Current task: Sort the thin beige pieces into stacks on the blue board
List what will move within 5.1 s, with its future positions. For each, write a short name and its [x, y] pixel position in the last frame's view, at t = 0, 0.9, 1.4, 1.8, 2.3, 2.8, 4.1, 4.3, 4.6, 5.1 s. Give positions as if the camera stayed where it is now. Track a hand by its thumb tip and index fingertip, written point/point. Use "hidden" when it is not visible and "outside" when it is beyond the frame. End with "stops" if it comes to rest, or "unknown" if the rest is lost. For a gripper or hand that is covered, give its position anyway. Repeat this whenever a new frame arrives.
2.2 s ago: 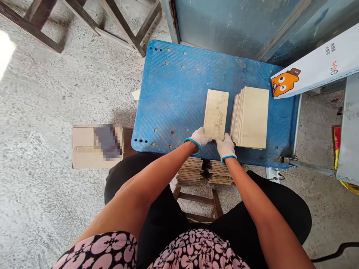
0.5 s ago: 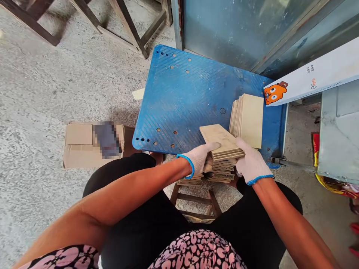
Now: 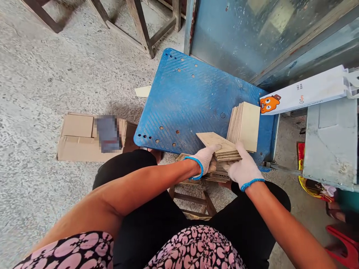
bunch of thin beige wooden sheets: [219, 146] [219, 151] [257, 185] [234, 189] [214, 193] [207, 185] hidden hidden hidden hidden
left hand: [220, 146]/[217, 154] [228, 161]/[223, 170] [224, 162]/[216, 163] [230, 182]/[222, 179] [211, 170]/[206, 164] [210, 172]/[205, 165] [197, 154]/[192, 148] [191, 156]/[190, 151] [198, 182]/[196, 184] [197, 187]/[197, 188]
right hand: [236, 143]/[232, 144] [228, 155]/[227, 150] [273, 197]/[267, 181] unknown

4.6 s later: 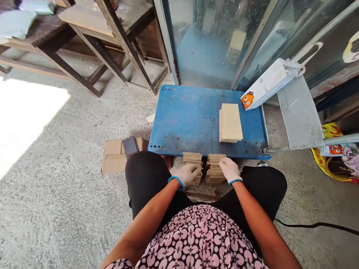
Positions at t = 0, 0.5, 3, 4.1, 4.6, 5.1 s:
left hand: [197, 171]/[197, 174] [197, 176]/[198, 178] [211, 178]/[212, 179] [223, 140]/[225, 138] [224, 140]/[226, 138] [227, 143]/[225, 142]
right hand: [220, 163]/[219, 161] [218, 165]/[217, 167] [228, 161]/[226, 163] unknown

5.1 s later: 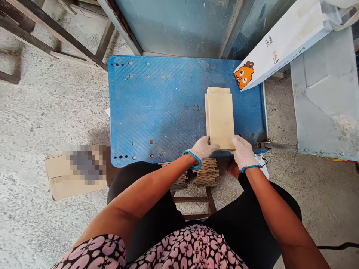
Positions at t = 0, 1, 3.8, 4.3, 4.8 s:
bunch of thin beige wooden sheets: [222, 121] [227, 127] [229, 159] stops
left hand: [218, 146]/[215, 144] [229, 143]/[223, 151] [204, 159]/[204, 152] [214, 141]/[217, 131] [216, 143]/[218, 136]

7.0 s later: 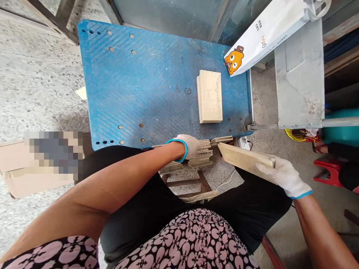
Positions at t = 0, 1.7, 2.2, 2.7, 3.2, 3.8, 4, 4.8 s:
bunch of thin beige wooden sheets: [247, 161] [219, 143] hidden hidden hidden hidden hidden hidden
bunch of thin beige wooden sheets: [211, 96] [211, 96] [211, 96] [211, 95] [214, 105] [216, 103] [217, 101] [260, 134]
left hand: [194, 156]/[193, 151] [192, 153]/[192, 149] [205, 124]/[204, 119] [207, 124]/[208, 117] [216, 135]/[215, 129] [217, 120]/[213, 124] [218, 117]/[214, 121] [212, 134]/[206, 135]
right hand: [253, 165]/[255, 157] [222, 142]/[218, 140] [220, 115]/[219, 114] unknown

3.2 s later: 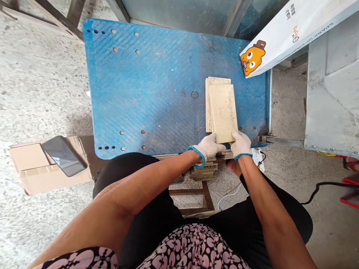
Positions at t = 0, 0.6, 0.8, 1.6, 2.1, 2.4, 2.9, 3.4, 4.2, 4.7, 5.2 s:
bunch of thin beige wooden sheets: [223, 113] [226, 111] [227, 110] [281, 159] [258, 189] [238, 182] [225, 170] [224, 165] hidden hidden hidden
bunch of thin beige wooden sheets: hidden hidden hidden [219, 104] [219, 104] [219, 104] [219, 104] [219, 104] [219, 104] [219, 104] [219, 113]
left hand: [224, 149]/[224, 140] [226, 131]/[222, 134] [227, 128]/[222, 131] [218, 149]/[212, 149] [211, 156]/[208, 153] [208, 156]/[205, 152] [203, 158]/[201, 152] [199, 158]/[199, 155] [208, 140]/[208, 134] [214, 135]/[215, 126] [220, 137]/[216, 132]
right hand: [232, 130]/[231, 127] [242, 127]/[240, 124] [241, 127]/[234, 122] [296, 171]/[289, 166] [270, 202]/[272, 190] [246, 192]/[246, 185] [230, 177]/[229, 171] [231, 171]/[228, 166] [228, 126]/[232, 122] [224, 123]/[222, 122] [227, 128]/[227, 128]

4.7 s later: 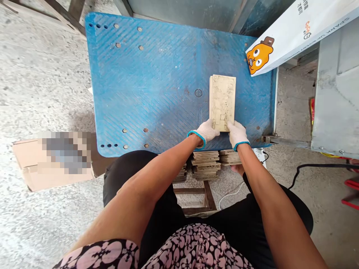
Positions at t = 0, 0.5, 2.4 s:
bunch of thin beige wooden sheets: [223, 103] [224, 112] [258, 194]
left hand: [218, 134]/[219, 125] [223, 136]/[220, 132] [200, 184]/[201, 181]
right hand: [228, 122]/[226, 121] [231, 127]/[230, 127] [273, 210]/[264, 194]

